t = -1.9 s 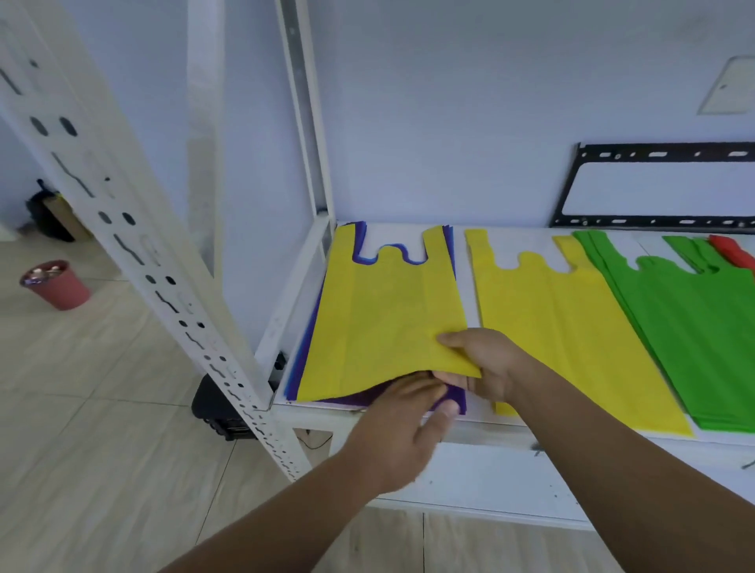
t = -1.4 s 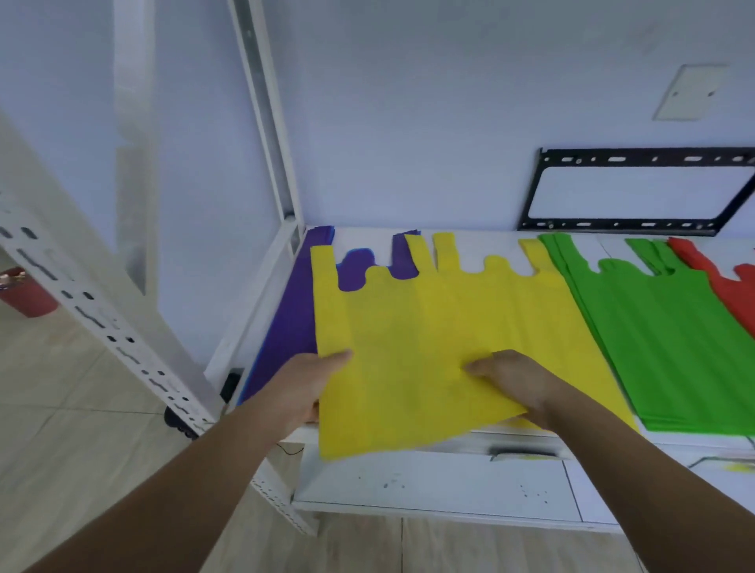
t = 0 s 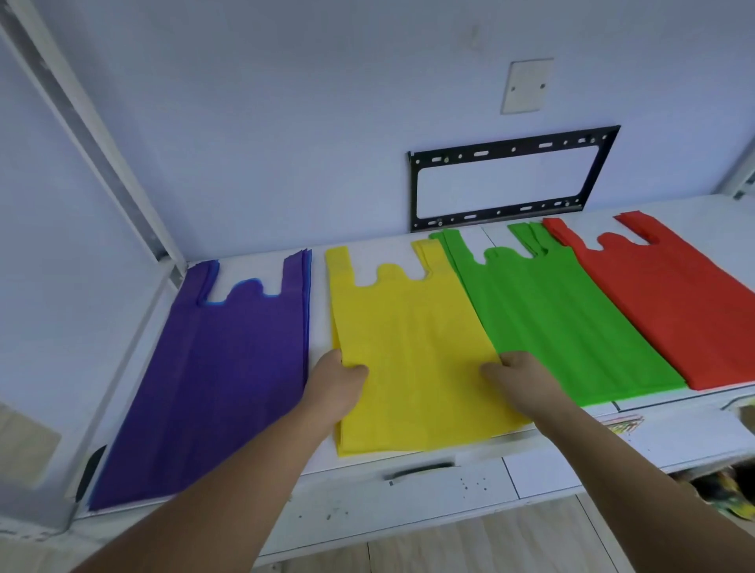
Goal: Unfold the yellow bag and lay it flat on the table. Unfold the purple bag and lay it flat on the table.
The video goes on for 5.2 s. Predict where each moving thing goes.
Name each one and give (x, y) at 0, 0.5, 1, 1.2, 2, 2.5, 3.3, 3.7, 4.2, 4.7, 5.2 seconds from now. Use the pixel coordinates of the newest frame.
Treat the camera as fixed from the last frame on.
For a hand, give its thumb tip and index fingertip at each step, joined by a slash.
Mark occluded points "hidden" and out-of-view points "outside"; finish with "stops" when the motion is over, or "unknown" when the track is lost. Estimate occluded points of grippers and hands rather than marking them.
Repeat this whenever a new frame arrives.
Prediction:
purple bag: (224, 378) (224, 378) (224, 378) (224, 378) (265, 356) (263, 354) (286, 351) (296, 374) (423, 307) (680, 322) (749, 242)
left hand: (361, 365)/(366, 364) (351, 368)/(341, 366) (285, 438)/(274, 384) (269, 481)/(264, 403) (243, 439)/(251, 417) (230, 426)/(227, 443) (75, 412)/(162, 424) (171, 425)/(182, 432) (349, 328)/(355, 323) (683, 320)/(679, 327) outside
right hand: (486, 369)/(493, 378) (465, 370)/(476, 371) (324, 393)/(309, 395) (306, 407)/(293, 409) (292, 422)/(291, 439) (291, 395)/(287, 399) (290, 402)/(289, 406) (301, 404)/(304, 419) (503, 342)/(493, 351) outside outside

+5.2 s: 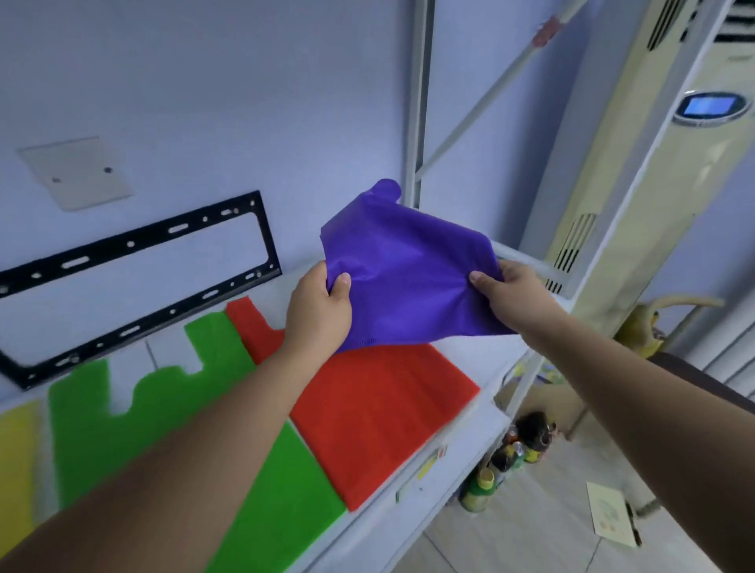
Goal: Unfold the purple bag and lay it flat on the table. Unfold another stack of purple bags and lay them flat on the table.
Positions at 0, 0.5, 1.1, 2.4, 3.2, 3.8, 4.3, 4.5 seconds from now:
purple bag: (410, 274) (431, 212) (457, 302) hidden hidden hidden hidden hidden
left hand: (343, 272)/(349, 278) (390, 226)/(389, 227) (441, 323)/(442, 327) unknown
right hand: (471, 272)/(464, 278) (487, 215)/(482, 215) (510, 284)/(513, 293) outside outside outside outside outside

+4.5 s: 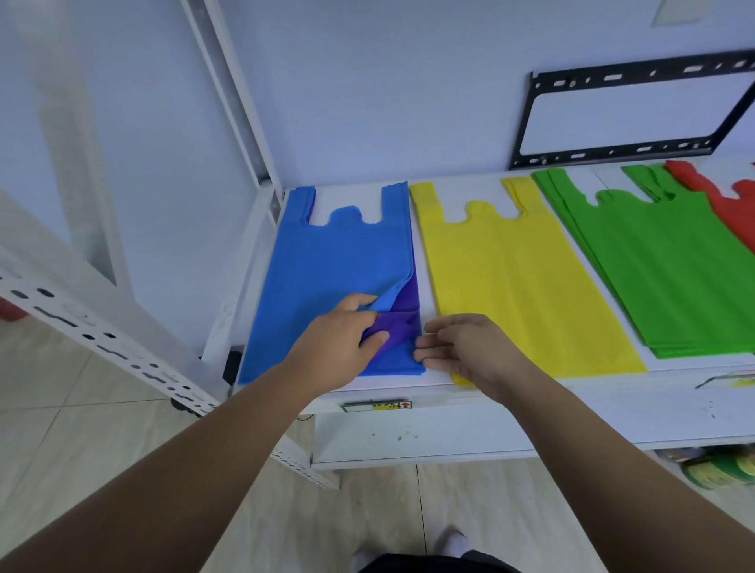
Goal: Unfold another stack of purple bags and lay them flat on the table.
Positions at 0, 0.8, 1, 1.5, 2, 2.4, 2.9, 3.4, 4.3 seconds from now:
purple bag: (401, 324) (404, 346) (395, 346) (429, 247) (538, 201) (664, 304) outside outside outside
left hand: (383, 331)/(369, 338) (376, 365)/(375, 287) (352, 354)/(377, 298) (340, 343)/(385, 292) (458, 324)/(443, 317) (614, 327)/(610, 352) outside outside outside
right hand: (442, 335)/(426, 333) (395, 321)/(391, 326) (385, 307)/(383, 304) (451, 206)/(434, 194) (640, 119)/(635, 109) outside outside outside outside

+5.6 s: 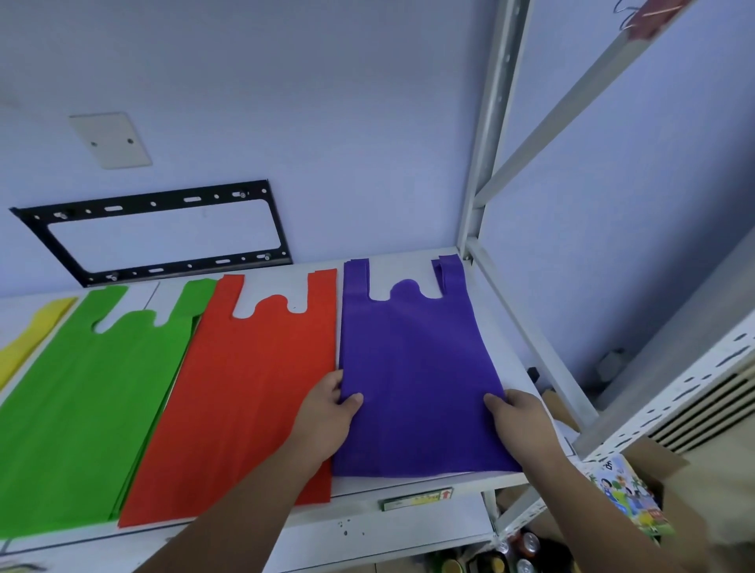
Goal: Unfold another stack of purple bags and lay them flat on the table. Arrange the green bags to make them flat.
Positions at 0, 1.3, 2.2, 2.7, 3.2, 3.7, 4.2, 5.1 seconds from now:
purple bag: (419, 376) (428, 380) (425, 340) stops
stack of green bags: (100, 408) (100, 408) (100, 408) (100, 408) (100, 408) (100, 408) (100, 408) (111, 420)
left hand: (359, 391)/(362, 375) (406, 426)/(399, 387) (408, 426)/(402, 379) (409, 430)/(397, 384) (285, 463)/(262, 407) (135, 532)/(143, 465) (28, 476)/(36, 425) (57, 334)/(66, 326)
right hand: (491, 394)/(485, 416) (444, 278)/(442, 286) (420, 424)/(438, 382) (424, 423)/(437, 380) (408, 434)/(421, 394) (175, 511)/(204, 462) (142, 416)/(155, 400) (172, 313)/(166, 306)

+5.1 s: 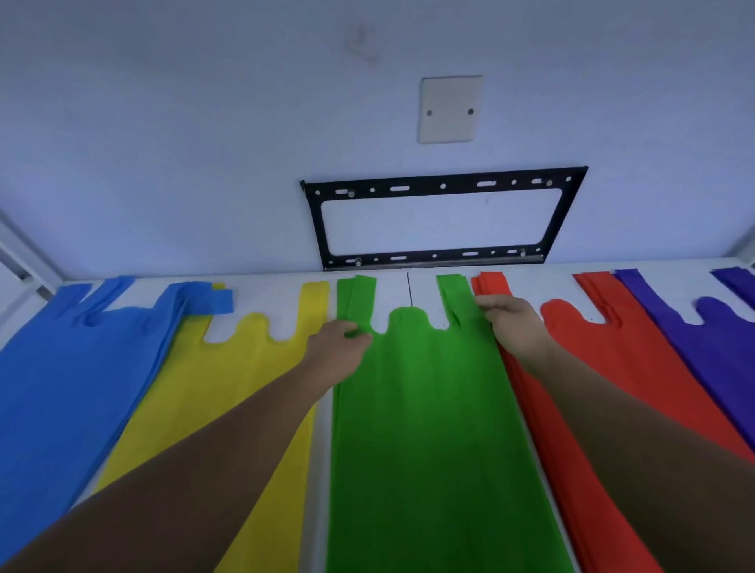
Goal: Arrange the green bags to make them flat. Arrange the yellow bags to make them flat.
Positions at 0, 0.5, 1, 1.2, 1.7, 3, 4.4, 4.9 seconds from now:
stack of green bags: (425, 431) (425, 426) (428, 430) (427, 429) (425, 403) stops
stack of blue bags: (71, 396) (71, 396) (71, 396) (71, 396) (71, 396) (71, 396) (91, 434) (95, 422)
left hand: (366, 329)/(352, 318) (370, 326)/(366, 312) (369, 325)/(348, 310) (355, 315)/(351, 316) (389, 343)/(374, 299) (161, 514)/(165, 428) (26, 390)/(8, 362) outside
right hand: (494, 318)/(473, 307) (489, 316)/(471, 310) (479, 320)/(464, 313) (483, 318)/(468, 305) (446, 325)/(457, 293) (199, 489)/(242, 431) (113, 355)/(119, 356) (143, 351)/(143, 365)

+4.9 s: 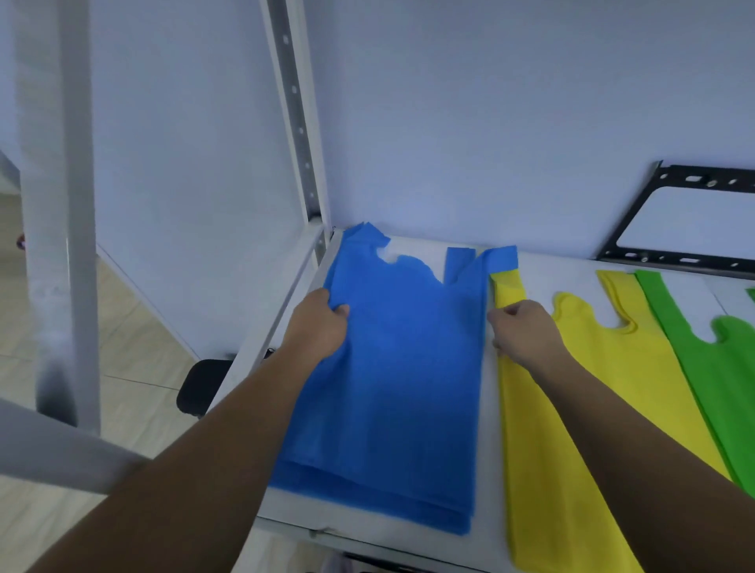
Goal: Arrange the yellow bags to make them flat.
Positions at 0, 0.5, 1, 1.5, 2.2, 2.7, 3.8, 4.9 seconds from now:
left hand: (340, 302)/(334, 314) (328, 319)/(325, 331) (373, 358)/(332, 311) (372, 358)/(331, 312) (371, 357)/(331, 314) (370, 358)/(332, 315) (367, 370)/(335, 321) (390, 426)/(351, 350)
right hand: (494, 318)/(500, 332) (475, 327)/(476, 342) (460, 281)/(469, 295) (455, 255)/(452, 233) (363, 262)/(365, 260) (357, 238)/(350, 233) (375, 300)/(375, 272) (428, 410)/(441, 359)

